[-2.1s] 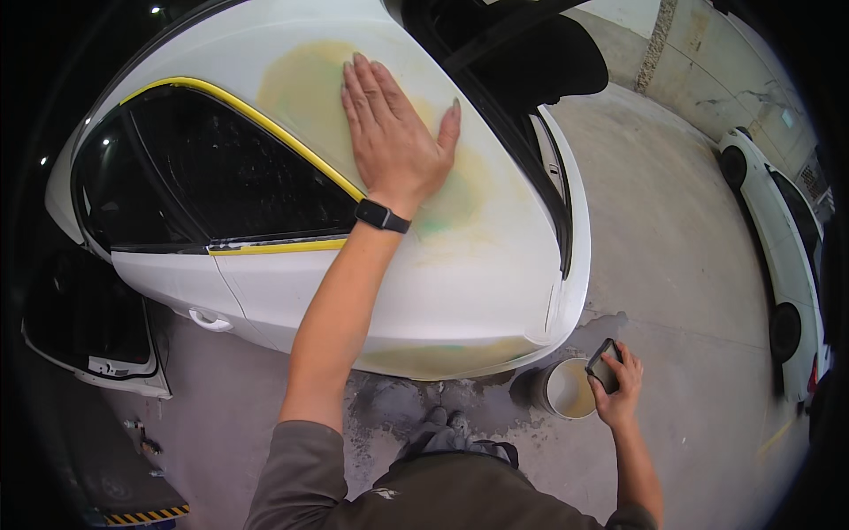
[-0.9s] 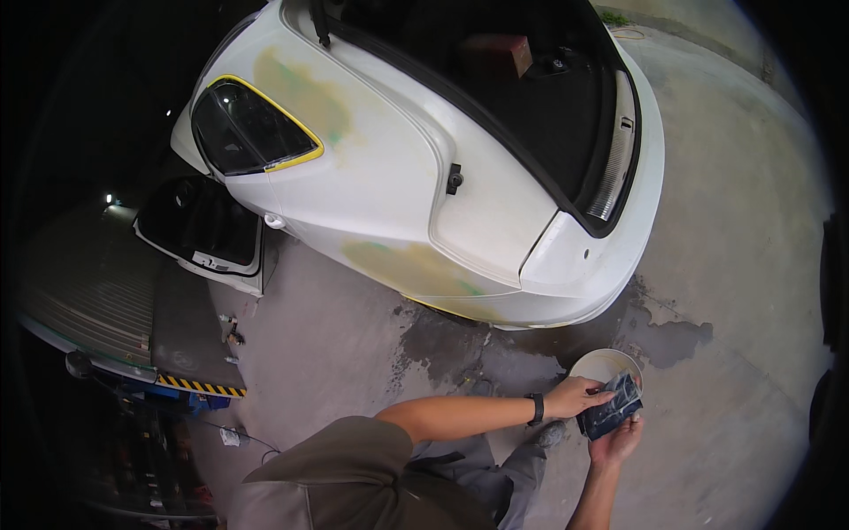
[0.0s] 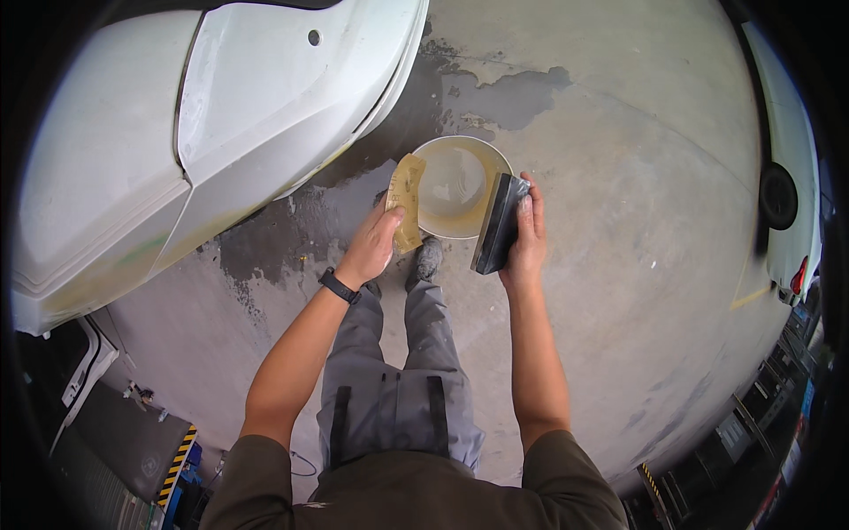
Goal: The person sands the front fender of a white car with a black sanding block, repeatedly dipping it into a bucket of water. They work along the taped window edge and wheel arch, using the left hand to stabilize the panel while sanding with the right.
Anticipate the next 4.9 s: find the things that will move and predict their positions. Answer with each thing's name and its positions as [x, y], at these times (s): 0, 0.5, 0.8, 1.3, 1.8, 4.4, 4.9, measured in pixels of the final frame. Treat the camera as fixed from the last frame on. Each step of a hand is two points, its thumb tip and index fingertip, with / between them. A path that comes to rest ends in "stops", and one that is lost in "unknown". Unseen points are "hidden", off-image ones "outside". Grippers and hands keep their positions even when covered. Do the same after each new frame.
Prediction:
black sandpaper sheet: [499, 224] [467, 182] [451, 192] [413, 198] [255, 239] hidden hidden
left hand: [397, 227]/[406, 204] [471, 209]/[466, 173] [449, 216]/[430, 183] [358, 298]/[349, 274] [242, 332]/[229, 306] unknown
right hand: [520, 195]/[522, 175] [492, 184]/[472, 162] [452, 171]/[452, 164] [452, 208]/[438, 191] [281, 292]/[229, 214] unknown

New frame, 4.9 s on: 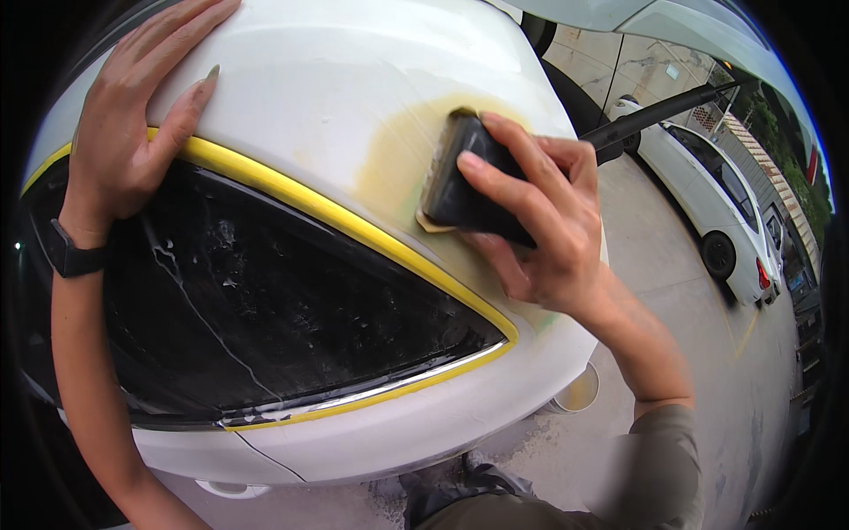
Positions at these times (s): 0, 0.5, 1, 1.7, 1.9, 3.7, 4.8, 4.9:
black sandpaper sheet: [478, 179] [455, 97] [494, 132] [410, 125] [473, 130] [458, 196] [456, 163] [367, 110]
yellowish sanding block: [436, 172] [410, 75] [454, 119] [430, 136] [425, 139] [426, 198] hidden hidden
left hand: [181, 98]/[215, 22] [179, 83]/[223, 12] [178, 95]/[223, 15] [165, 108]/[205, 25] [166, 110]/[205, 26] [184, 71]/[215, 5] [230, 63]/[239, 9] [227, 68]/[234, 11]
right hand: [474, 219]/[462, 159] [464, 154]/[450, 86] [494, 179]/[483, 115] [499, 194]/[461, 151] [505, 178]/[468, 128] [466, 208]/[418, 170] [425, 175]/[393, 110] [394, 174]/[354, 115]

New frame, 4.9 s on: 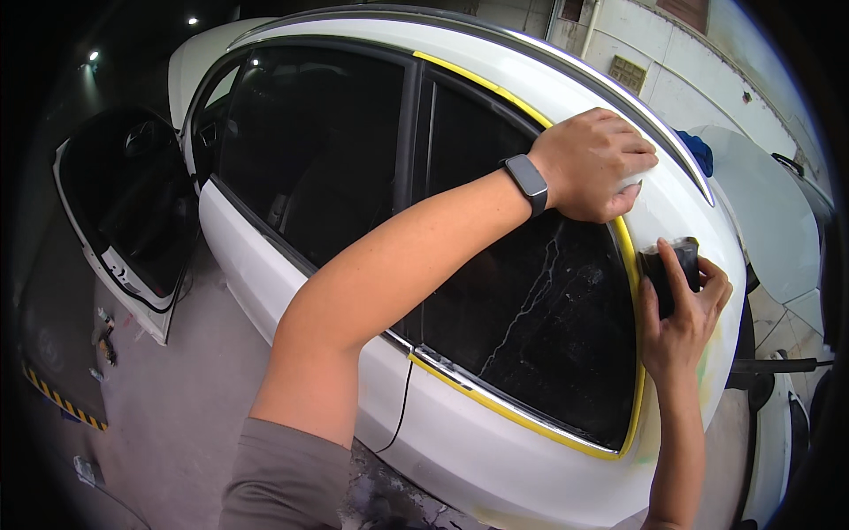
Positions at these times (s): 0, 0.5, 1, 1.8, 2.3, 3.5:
black sandpaper sheet: [671, 272] [684, 328] [678, 296] [675, 306] [681, 361] [674, 303]
left hand: [633, 187]/[652, 158] [628, 175]/[647, 147] [626, 170]/[644, 145] [625, 167]/[646, 146] [609, 155]/[638, 142] [592, 148]/[620, 132]
right hand: [657, 309]/[668, 271] [659, 320]/[674, 284] [656, 307]/[668, 275] [654, 346]/[661, 308] [671, 366]/[682, 328] [670, 331]/[678, 299]

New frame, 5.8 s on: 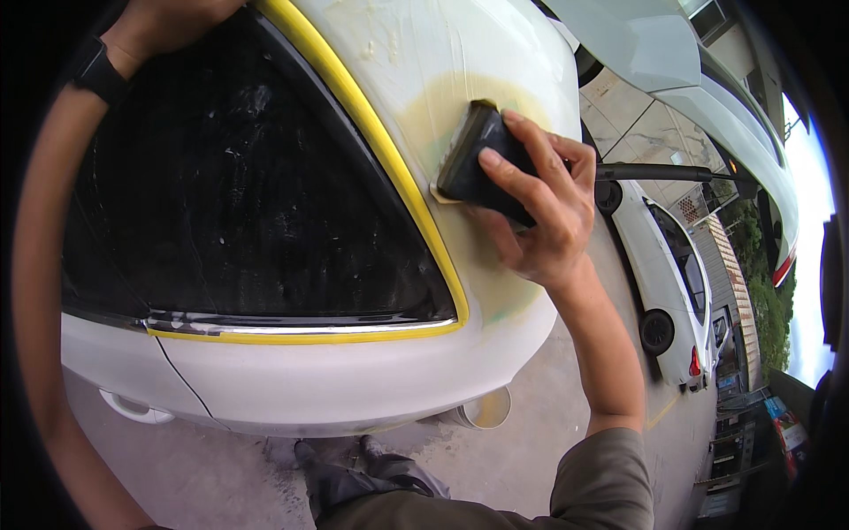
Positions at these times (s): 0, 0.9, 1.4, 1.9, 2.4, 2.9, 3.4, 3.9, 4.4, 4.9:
black sandpaper sheet: [488, 162] [562, 335] [575, 352] [562, 376] [529, 427] [481, 426] [497, 421] [475, 414] [487, 413] [503, 412]
left hand: outside [540, 281]/[532, 257] [549, 212]/[541, 168] [518, 385]/[509, 352] [529, 423]/[521, 429] [481, 425]/[472, 428] [493, 424]/[487, 413] [466, 418]/[464, 417] [413, 471]/[408, 470] [472, 455]/[471, 443]
right hand: [486, 199]/[484, 156] [557, 351]/[568, 335] [567, 364]/[578, 345] [568, 366]/[559, 351] [541, 415]/[530, 417] [484, 426]/[486, 425] [501, 421]/[498, 410] [480, 415]/[477, 412] [446, 423]/[444, 423] [504, 409]/[491, 405]

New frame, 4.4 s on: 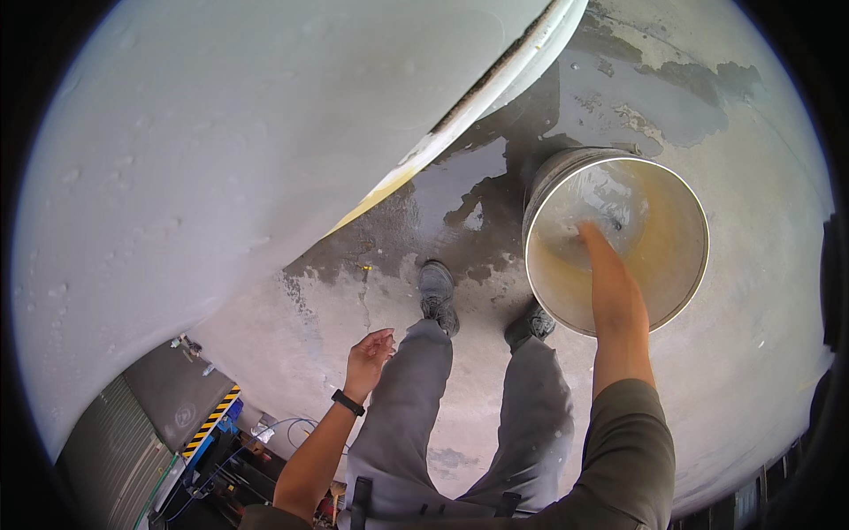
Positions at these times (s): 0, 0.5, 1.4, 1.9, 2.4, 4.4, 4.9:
black sandpaper sheet: [559, 326] [499, 464] hidden hidden hidden hidden hidden
left hand: [389, 341]/[392, 331] [310, 478]/[293, 465] unknown
right hand: [565, 227]/[565, 224] [497, 470]/[456, 399] unknown

